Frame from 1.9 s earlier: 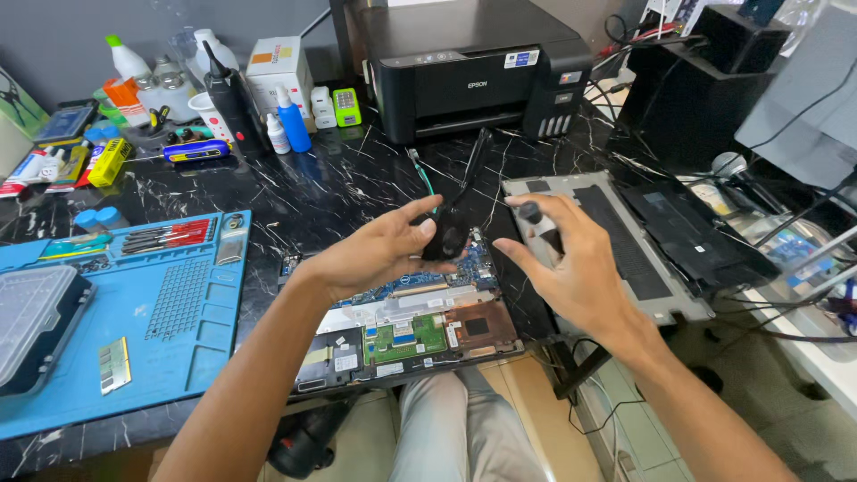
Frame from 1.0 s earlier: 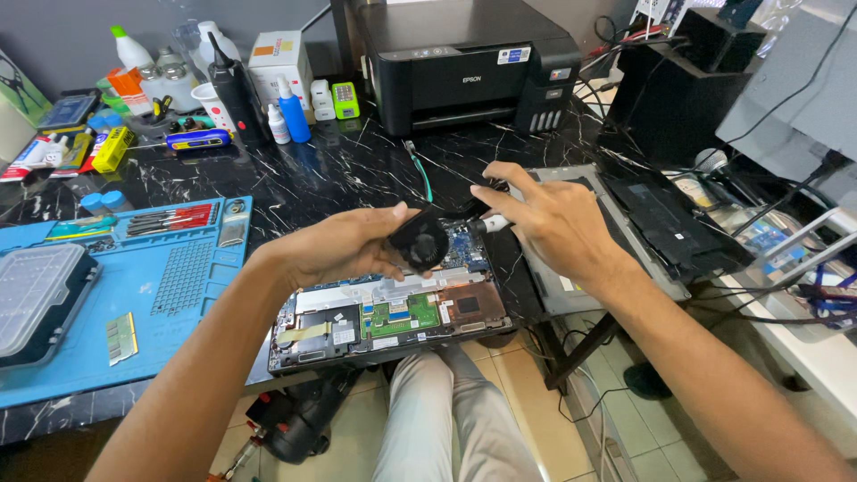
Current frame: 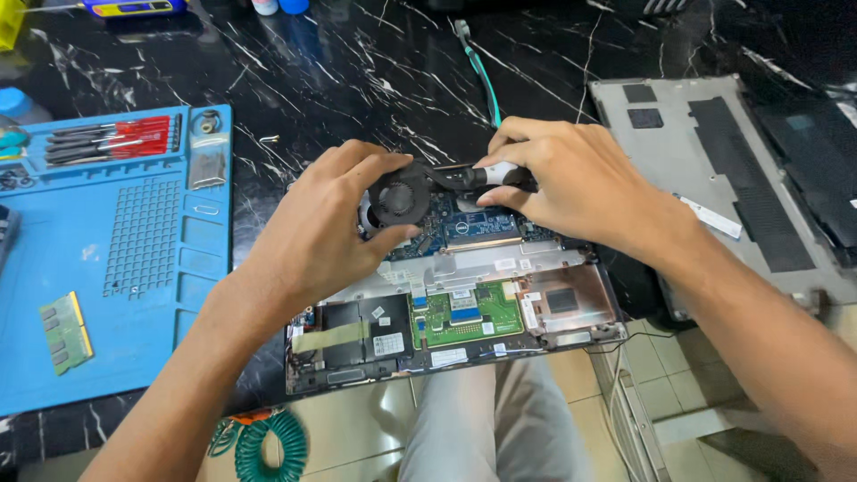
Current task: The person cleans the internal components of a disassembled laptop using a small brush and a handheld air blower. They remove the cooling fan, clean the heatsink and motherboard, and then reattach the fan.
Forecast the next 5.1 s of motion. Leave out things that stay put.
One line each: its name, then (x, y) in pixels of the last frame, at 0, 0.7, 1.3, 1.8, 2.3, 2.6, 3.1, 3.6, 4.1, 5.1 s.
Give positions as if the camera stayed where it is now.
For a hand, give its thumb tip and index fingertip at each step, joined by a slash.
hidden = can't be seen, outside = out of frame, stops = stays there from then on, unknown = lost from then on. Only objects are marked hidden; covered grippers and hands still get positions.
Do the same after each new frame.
black and white screwdriver: (497, 174) (466, 159) (438, 176) stops
left hand: (414, 233)/(408, 158) (416, 238)/(389, 130) (408, 238)/(369, 133) (398, 247)/(370, 142) (308, 208)/(348, 192) (322, 197)/(342, 195) (314, 175)/(338, 186) (314, 178)/(334, 181) (317, 184)/(333, 185) (299, 230)/(307, 216)
right hand: (482, 200)/(487, 171) (431, 230)/(411, 145) (423, 243)/(396, 160) (419, 232)/(396, 181) (423, 244)/(390, 195) (419, 241)/(388, 195) (423, 237)/(388, 192) (423, 237)/(393, 195) stops

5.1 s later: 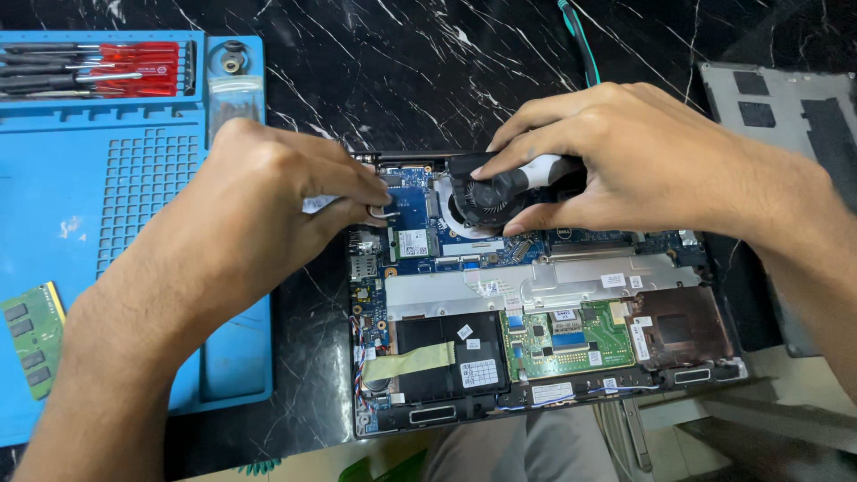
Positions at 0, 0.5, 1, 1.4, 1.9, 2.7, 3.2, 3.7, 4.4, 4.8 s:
black cooling fan with heatsink: (485, 191) (481, 194) (477, 194) (475, 196) (478, 197) (476, 200) (470, 203) (470, 206) (474, 205) (478, 204)
black and white screwdriver: (540, 171) (527, 177) (523, 180) (523, 183) (522, 184) (528, 189) (519, 192) (522, 187) (660, 184) (666, 185)
left hand: (368, 220)/(381, 204) (350, 257)/(372, 254) (363, 255)/(381, 212) (360, 243)/(373, 221) (374, 237)/(382, 204) (467, 246)/(463, 137) (477, 253)/(470, 162) (478, 249)/(480, 178) (472, 240)/(474, 176) (480, 240)/(473, 179)
right hand: (515, 239)/(484, 178) (508, 234)/(479, 179) (511, 236)/(475, 184) (510, 236)/(476, 186) (510, 238)/(476, 185) (514, 237)/(480, 184) (505, 242)/(476, 190) (510, 235)/(481, 195) (615, 223)/(602, 186) (621, 216)/(603, 190)

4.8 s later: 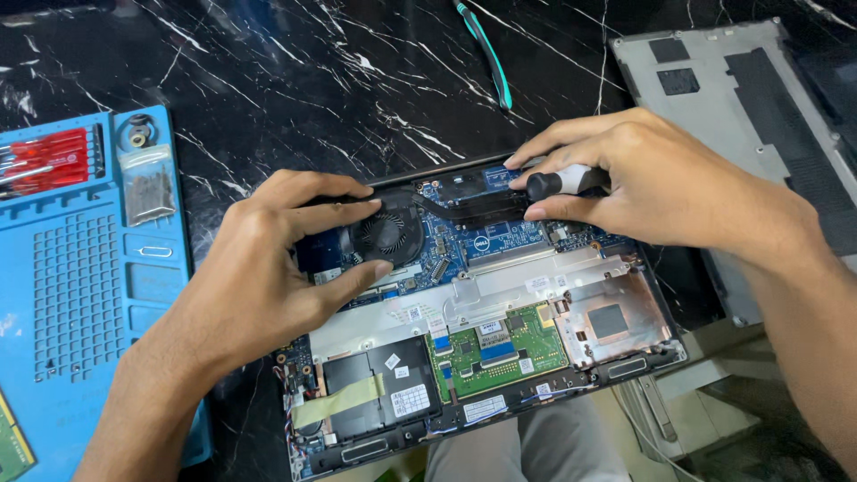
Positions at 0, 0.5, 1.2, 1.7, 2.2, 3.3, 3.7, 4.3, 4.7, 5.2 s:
black and white screwdriver: (572, 179) (574, 176) (574, 185) (560, 187) (572, 145) (749, 269) (751, 309) (768, 317) (797, 312) (775, 328)
left hand: (388, 270)/(376, 208) (389, 269)/(384, 207) (400, 263)/(380, 209) (403, 267)/(373, 168) (330, 229)/(326, 195) (610, 379)/(660, 349) (613, 368)/(637, 356) (626, 357)/(670, 364) (604, 374)/(606, 368) (615, 356)/(609, 333)
right hand: (534, 218)/(516, 193) (531, 216)/(514, 190) (538, 217)/(511, 190) (536, 213)/(517, 186) (568, 184)/(530, 119) (805, 280)/(801, 261) (814, 324)/(830, 299) (851, 339)/(848, 313) outside outside

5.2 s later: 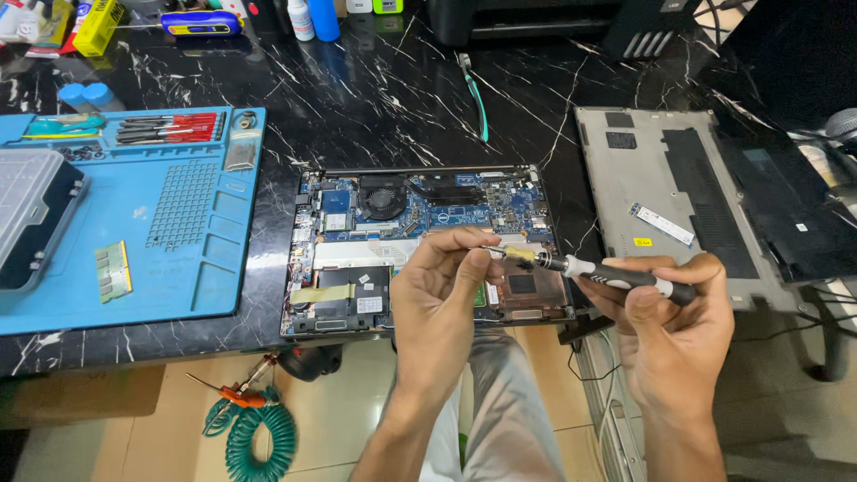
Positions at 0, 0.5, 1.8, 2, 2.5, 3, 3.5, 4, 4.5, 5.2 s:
black and white screwdriver: (608, 274) (607, 282) (596, 281) (583, 280) (563, 268) (535, 117) (474, 105) (467, 106) (450, 109) (442, 112)
left hand: (481, 249)/(486, 243) (475, 260)/(457, 241) (477, 273)/(453, 255) (472, 273)/(448, 252) (465, 274)/(435, 236) (436, 227)/(431, 191) (452, 266)/(446, 187) (452, 273)/(444, 184) (446, 273)/(445, 187) (443, 270)/(442, 187)
right hand: (647, 291)/(666, 283) (645, 300)/(669, 288) (634, 290)/(653, 278) (621, 286)/(637, 285) (590, 275)/(608, 265) (532, 115)/(560, 72) (461, 111)/(470, 59) (454, 118)/(465, 65) (429, 135)/(441, 116) (402, 147)/(436, 100)

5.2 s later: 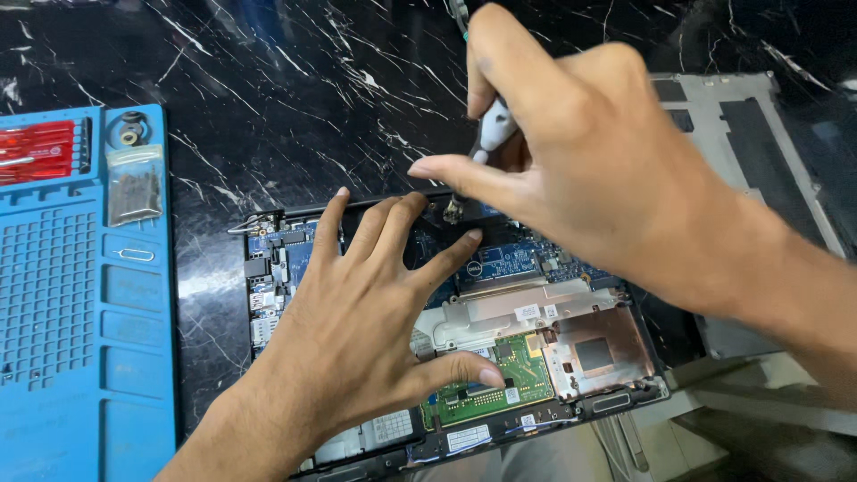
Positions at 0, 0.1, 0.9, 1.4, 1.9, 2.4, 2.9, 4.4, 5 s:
black and white screwdriver: (493, 131) (488, 124) (479, 129) (477, 136) (473, 144) (733, 233) (836, 325) (838, 162) (667, 147)
left hand: (505, 378)/(473, 230) (507, 377)/(475, 229) (509, 378)/(476, 228) (506, 375)/(476, 230) (508, 377)/(476, 231) (548, 324)/(538, 263) (650, 357)/(647, 329) (527, 277)/(521, 231) (556, 293)/(524, 234)
right hand: (419, 188)/(489, 116) (463, 185)/(462, 107) (459, 181)/(450, 132) (442, 211)/(448, 117) (458, 177)/(459, 134) (735, 222)/(806, 204) (844, 315)/outside (800, 165)/outside (607, 164)/(674, 92)

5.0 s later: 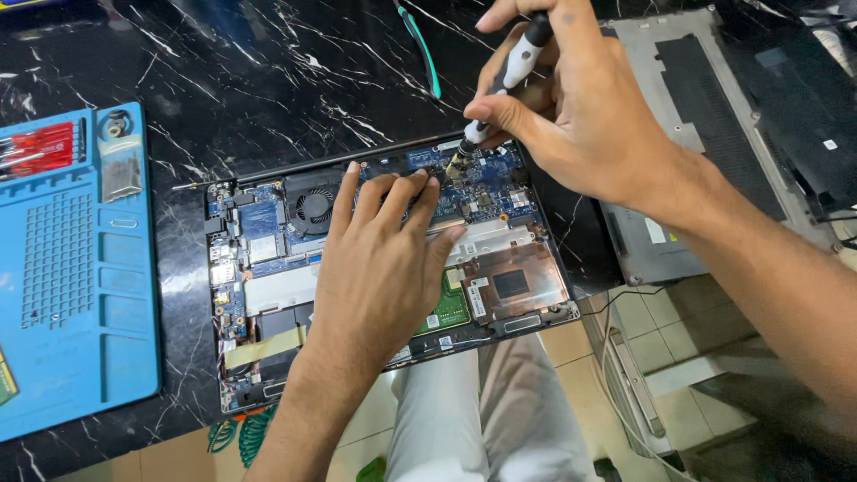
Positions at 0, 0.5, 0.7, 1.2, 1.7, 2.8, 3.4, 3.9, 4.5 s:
black and white screwdriver: (506, 80) (482, 91) (471, 91) (460, 98) (459, 97) (461, 98) (450, 99) (535, 110) (599, 239)
left hand: (463, 230)/(434, 181) (464, 231)/(435, 185) (459, 228)/(437, 190) (462, 230)/(434, 190) (460, 232)/(433, 189) (464, 234)/(432, 189) (466, 234)/(432, 186) (432, 213)/(399, 155) (455, 240)/(461, 225)
right hand: (465, 103)/(494, 29) (447, 134)/(474, 74) (435, 134)/(470, 77) (451, 143)/(436, 101) (452, 141)/(435, 91) (441, 133)/(455, 84) (430, 134)/(437, 83) (488, 98)/(572, 77) (570, 228)/(654, 228)

